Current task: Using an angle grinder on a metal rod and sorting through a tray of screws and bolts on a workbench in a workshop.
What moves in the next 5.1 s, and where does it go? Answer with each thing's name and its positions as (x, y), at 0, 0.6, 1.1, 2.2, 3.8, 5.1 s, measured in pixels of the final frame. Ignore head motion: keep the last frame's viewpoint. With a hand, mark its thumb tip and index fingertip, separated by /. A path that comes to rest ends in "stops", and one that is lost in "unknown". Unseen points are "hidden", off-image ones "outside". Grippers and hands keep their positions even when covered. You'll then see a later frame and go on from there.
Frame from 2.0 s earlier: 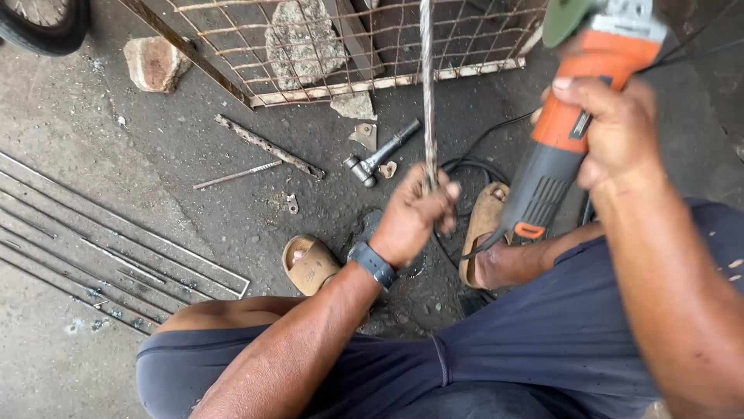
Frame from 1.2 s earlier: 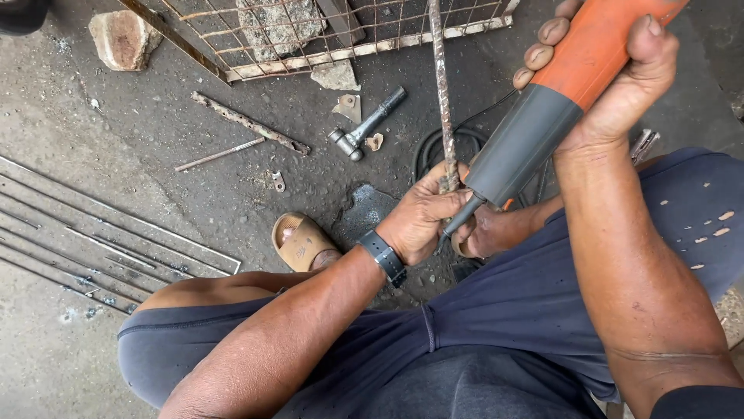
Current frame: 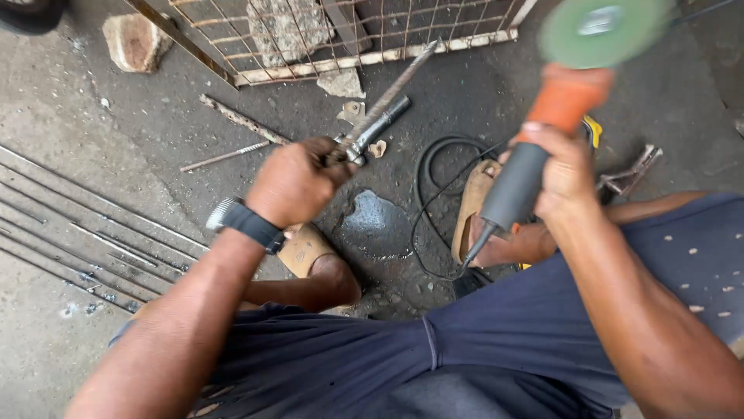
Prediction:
orange and grey angle grinder: (552, 122) (456, 141) (463, 127) (468, 121) stops
ribbed metal rod: (384, 102) (332, 92) (365, 92) (381, 86) hidden hidden
left hand: (352, 174)/(347, 175) (287, 137)/(279, 115) (311, 133)/(311, 110) (342, 148)/(350, 157) (407, 62)/(421, 55) unknown
right hand: (526, 130)/(527, 127) (447, 137)/(440, 151) (462, 121)/(448, 128) (407, 145)/(402, 139) (486, 198)/(473, 204) outside

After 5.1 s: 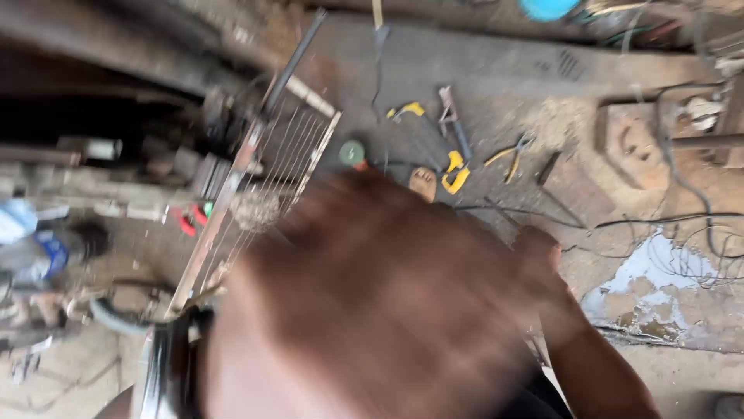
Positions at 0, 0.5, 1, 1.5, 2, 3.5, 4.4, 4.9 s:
ribbed metal rod: hidden (606, 177) (569, 105) outside outside outside outside outside
left hand: (536, 232)/(534, 187) (466, 99)/(464, 92) outside outside outside outside outside outside
right hand: (528, 229)/(526, 230) (617, 198)/(608, 200) (593, 102)/(586, 116) outside outside outside outside outside

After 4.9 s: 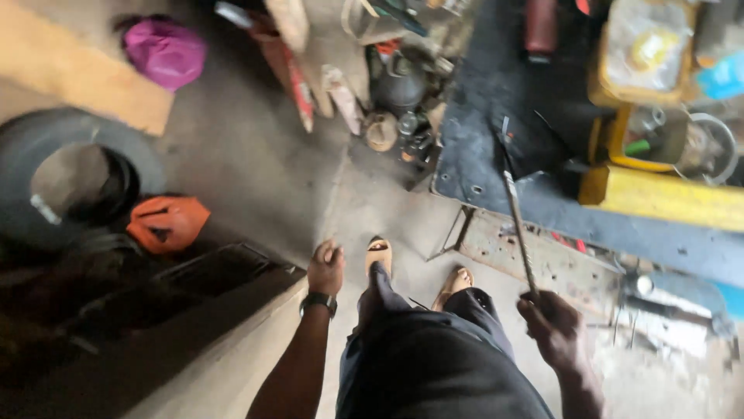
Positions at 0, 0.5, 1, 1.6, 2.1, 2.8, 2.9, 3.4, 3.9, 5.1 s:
ribbed metal rod: (520, 233) (514, 242) (503, 236) (571, 286) (645, 310) (716, 316) (710, 305) (698, 299) (682, 319) (696, 321)
left hand: (342, 249)/(336, 242) (456, 210)/(460, 207) (513, 295)/(514, 297) (525, 306)/(525, 309) (608, 343)/(598, 344) (690, 351)/(678, 339) (687, 339)/(671, 323) (689, 333)/(669, 320) (697, 367)/(678, 356) (718, 371)/(698, 366)
right hand: (523, 304)/(523, 302) (502, 314)/(500, 306) (493, 300)/(493, 306) (525, 368)/(530, 367) outside outside outside/(707, 418) outside outside outside

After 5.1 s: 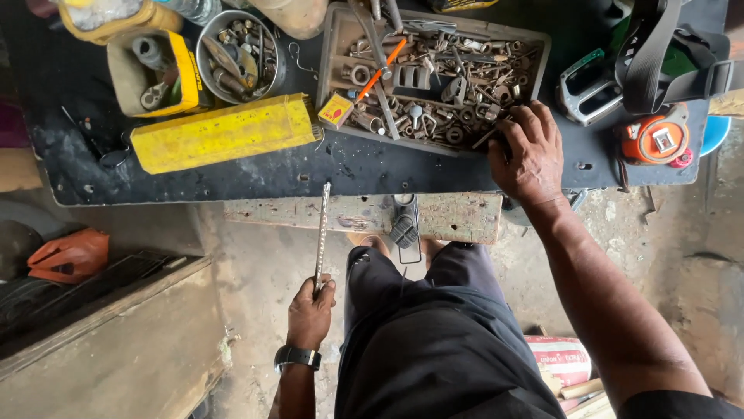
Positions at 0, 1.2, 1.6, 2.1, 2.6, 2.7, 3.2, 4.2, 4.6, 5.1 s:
ribbed metal rod: (322, 236) (334, 241) (329, 246) (327, 249) (339, 235) (343, 228) (347, 224) (351, 232) (352, 243) (333, 230)
silver locking pliers: (371, 41) (371, 41) (371, 41) (371, 41) (371, 41) (371, 41) (371, 41) (371, 41) (371, 41) (397, 22)
left hand: (330, 283)/(332, 280) (338, 288)/(335, 285) (336, 292)/(336, 287) (337, 294)/(336, 287) (340, 275)/(333, 267) (340, 267)/(335, 261) (339, 265)/(333, 259) (339, 273)/(334, 268) (336, 290)/(332, 282) (313, 273)/(312, 265)
right hand: (493, 143)/(501, 120) (505, 110)/(507, 102) (472, 87)/(487, 51) (459, 129)/(461, 107) (516, 101)/(514, 91) (525, 95)/(528, 75) (510, 103)/(520, 92) (518, 106)/(520, 101) (397, 62)/(405, 38) (413, 26)/(387, 14)

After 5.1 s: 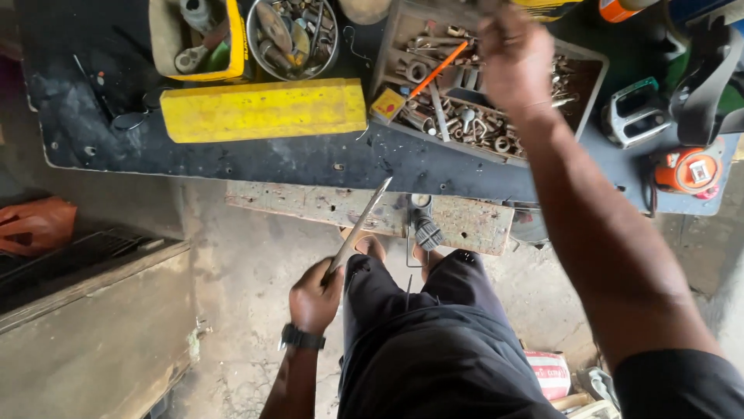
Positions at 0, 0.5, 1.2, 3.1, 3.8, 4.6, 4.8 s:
ribbed metal rod: (359, 226) (385, 160) (382, 149) stops
silver locking pliers: (474, 21) (532, 81) stops
left hand: (339, 268)/(338, 260) (343, 176)/(338, 161) outside (327, 206)/(322, 197) (402, 221)/(402, 195) (419, 219)/(429, 185) (419, 220)/(428, 191)
right hand: (493, 27)/(469, 11) (562, 103)/(563, 88) (551, 129)/(571, 111) (461, 227)/(478, 213) unknown

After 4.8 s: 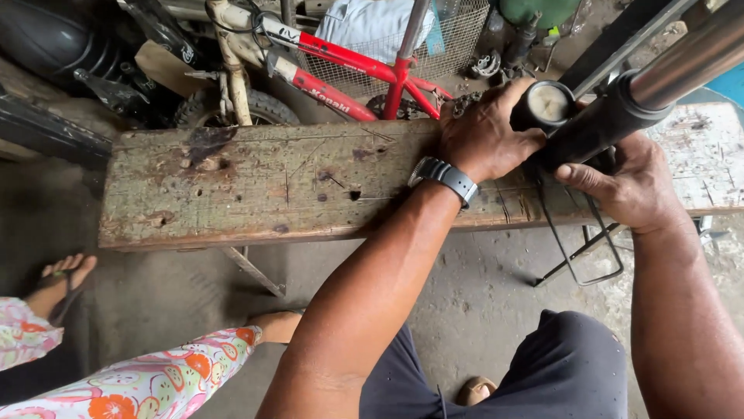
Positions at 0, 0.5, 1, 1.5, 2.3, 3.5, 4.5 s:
left hand: (555, 135)/(542, 85) (548, 142)/(530, 94) (546, 140)/(531, 94) (542, 141)/(535, 94) (534, 142)/(532, 93) outside outside
right hand: (559, 171)/(568, 131) (569, 175)/(576, 147) (571, 172)/(579, 142) (574, 172)/(583, 143) (566, 176)/(573, 148) outside outside

